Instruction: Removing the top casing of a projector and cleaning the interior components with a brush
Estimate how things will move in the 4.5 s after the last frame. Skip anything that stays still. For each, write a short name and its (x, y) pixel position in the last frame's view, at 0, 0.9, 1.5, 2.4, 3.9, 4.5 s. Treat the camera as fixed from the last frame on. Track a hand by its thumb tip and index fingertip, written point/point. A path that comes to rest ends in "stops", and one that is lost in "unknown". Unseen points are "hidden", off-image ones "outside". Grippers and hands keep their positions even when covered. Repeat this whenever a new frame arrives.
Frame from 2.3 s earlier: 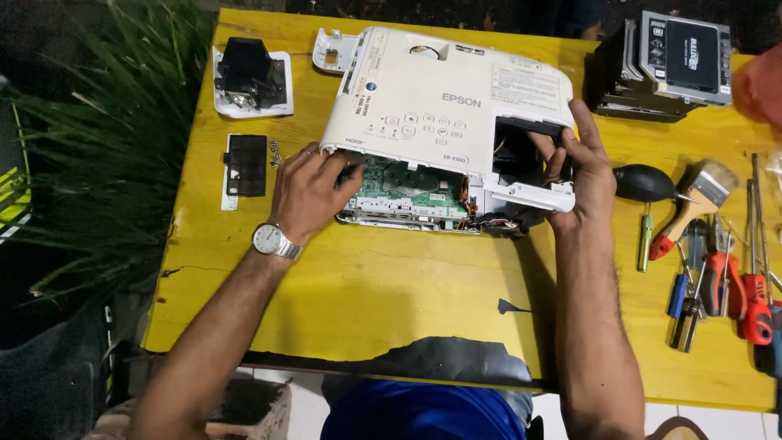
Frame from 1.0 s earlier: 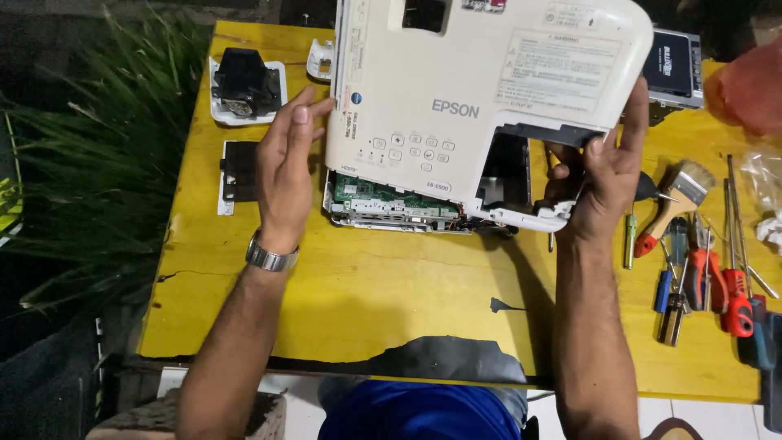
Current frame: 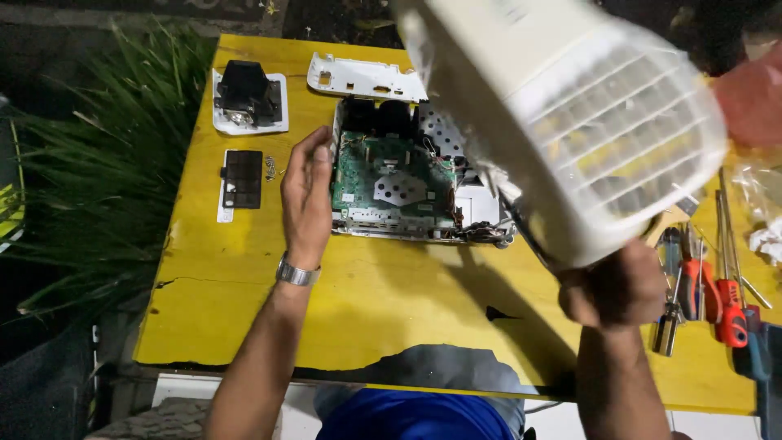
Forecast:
white projector top casing: (562, 122) (382, 171) (399, 184) (398, 143) (400, 136) (405, 140)
left hand: (321, 154)/(323, 129) (327, 138)/(318, 99) (394, 86)/(416, 101) (271, 120)/(284, 104) (289, 151)/(290, 116) (299, 154)/(292, 121)
right hand: (570, 254)/(620, 208) (431, 303)/(406, 294) (532, 154)/(534, 142) (523, 166)/(515, 162) (517, 179)/(515, 155) (544, 161)/(530, 158)

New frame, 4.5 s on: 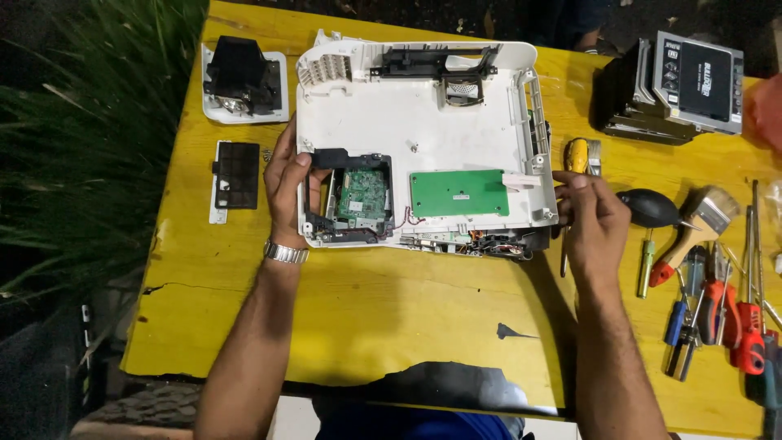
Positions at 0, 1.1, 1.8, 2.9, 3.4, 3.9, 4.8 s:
long wooden-handled brush: (595, 165) (597, 246) (601, 236) (612, 240) (633, 172) (690, 123) (721, 108)
right hand: (580, 179)/(562, 173) (585, 214)/(600, 216) (589, 209)/(598, 204) (538, 161)/(525, 153) (554, 114)/(539, 103) (564, 82)/(545, 84) (585, 54)/(569, 84)

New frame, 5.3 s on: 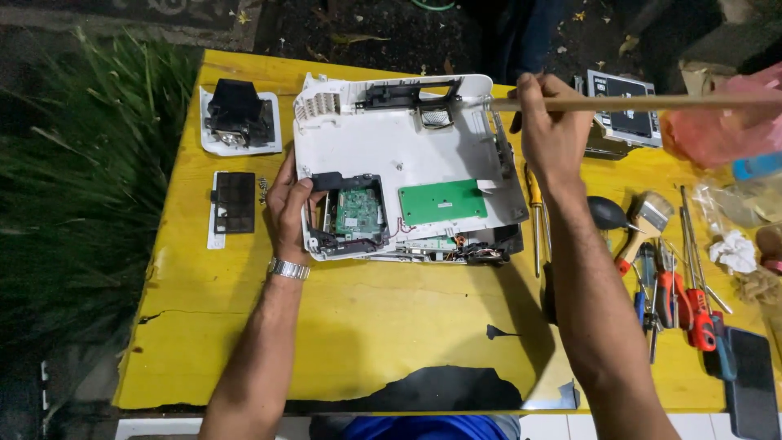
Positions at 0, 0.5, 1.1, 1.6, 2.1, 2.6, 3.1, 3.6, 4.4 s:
long wooden-handled brush: (629, 104) (626, 140) (490, 192) (465, 205) (453, 198) (430, 193) (504, 135) (479, 106) (495, 139)
right hand: (527, 78)/(525, 108) (523, 115)/(514, 149) (425, 145)/(424, 153) (387, 170)/(389, 165) (364, 173)/(362, 168) (352, 165)/(348, 159) (400, 139)/(397, 148) (366, 110)/(367, 130) (393, 116)/(396, 126)

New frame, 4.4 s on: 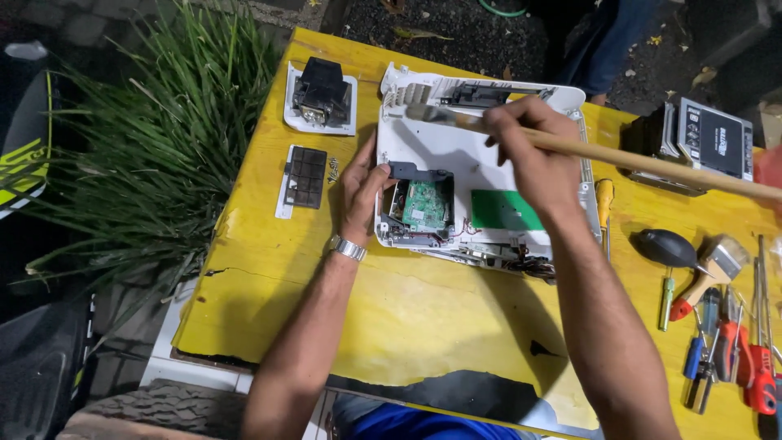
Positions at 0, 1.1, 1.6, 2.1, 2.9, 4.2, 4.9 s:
white projector top casing: (483, 167) (430, 137) (93, 100) (151, 92) (314, 86) (442, 108) (439, 88)
long wooden-handled brush: (593, 152) (603, 161) (590, 5) (455, 21) (555, 166) (630, 214) (649, 281)
left hand: (385, 171)/(374, 136) (337, 148)/(338, 128) outside (92, 146)/(57, 105) (207, 134)/(184, 102) (341, 144)/(338, 125) (320, 120)/(321, 106)
right hand: (489, 114)/(487, 125) (563, 134)/(554, 138) outside outside/(220, 51) (481, 132)/(461, 110) (560, 158)/(542, 145) (532, 226)/(508, 221)

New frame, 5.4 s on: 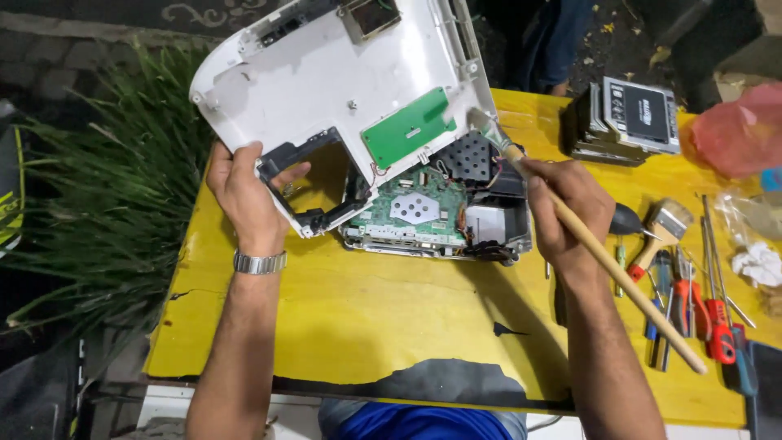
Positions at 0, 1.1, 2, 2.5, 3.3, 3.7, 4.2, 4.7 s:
white projector top casing: (348, 98) (250, 75) (423, 95) (463, 119) (430, 129) (306, 169) (204, 255) (215, 262)
long wooden-handled brush: (586, 238) (542, 260) (537, 269) (531, 282) (537, 273) stops
left hand: (254, 139)/(252, 129) (173, 117)/(176, 128) (362, 95)/(369, 93) (411, 107)/(413, 118) (326, 150)/(331, 144) (207, 259)/(210, 250) (154, 359)/(138, 375) (166, 353)/(157, 348)
right hand: (534, 181)/(523, 163) (522, 242)/(545, 229) (523, 246)/(532, 233) (522, 246)/(528, 231) (518, 288)/(534, 219) stops

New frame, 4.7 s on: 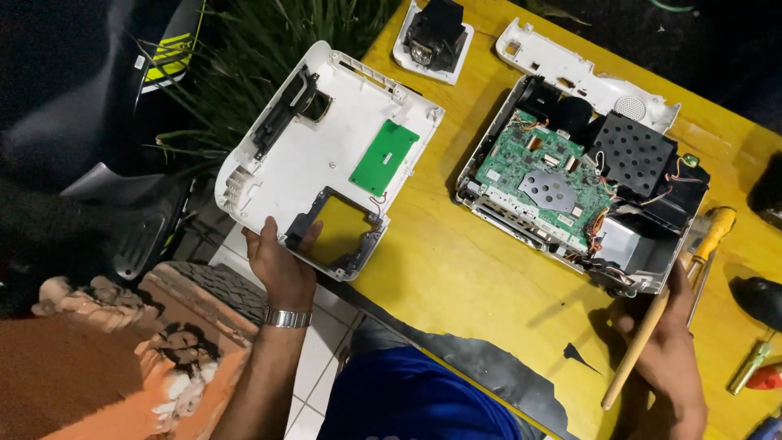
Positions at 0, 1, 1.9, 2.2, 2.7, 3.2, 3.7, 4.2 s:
white projector top casing: (330, 159) (304, 187) (312, 191) (311, 191) (308, 194) (345, 176) stops
long wooden-handled brush: (653, 313) (655, 317) (658, 316) (655, 318) (660, 320) (688, 317) (680, 321) (689, 329)
left hand: (272, 217)/(266, 210) (245, 265)/(229, 250) (260, 259)/(249, 250) (258, 251)/(251, 253) (278, 263)/(198, 253) (524, 115)/(509, 102) (506, 105)/(511, 105) (507, 113)/(514, 108)
right hand: (621, 315)/(678, 260) (620, 318)/(679, 262) (623, 313)/(678, 261) (623, 316)/(682, 262) (628, 318)/(690, 261) (646, 294)/(720, 266) (646, 285)/(710, 260) (658, 294)/(715, 263)

